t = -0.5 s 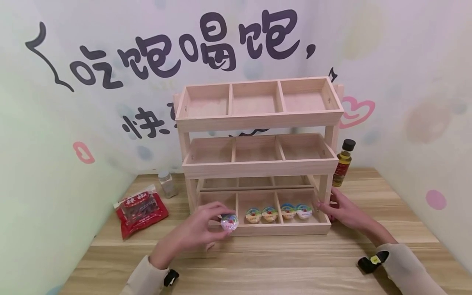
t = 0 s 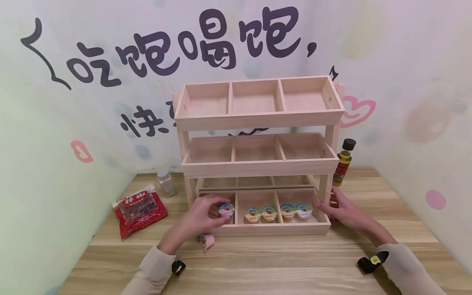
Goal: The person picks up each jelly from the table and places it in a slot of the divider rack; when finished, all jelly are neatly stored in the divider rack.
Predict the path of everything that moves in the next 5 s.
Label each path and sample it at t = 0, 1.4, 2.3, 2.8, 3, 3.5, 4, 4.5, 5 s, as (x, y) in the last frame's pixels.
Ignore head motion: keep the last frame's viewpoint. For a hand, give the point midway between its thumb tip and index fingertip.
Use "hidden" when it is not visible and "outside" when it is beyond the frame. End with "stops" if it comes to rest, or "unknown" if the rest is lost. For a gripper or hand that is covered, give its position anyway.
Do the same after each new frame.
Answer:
pink jelly cup: (207, 242) (207, 242) (207, 242) (207, 242) (208, 240) (211, 243) (211, 245) (217, 242) (215, 213)
left hand: (229, 211) (228, 216) (224, 214) (211, 233) (211, 241) (212, 249) (213, 250) (220, 242) (221, 213)

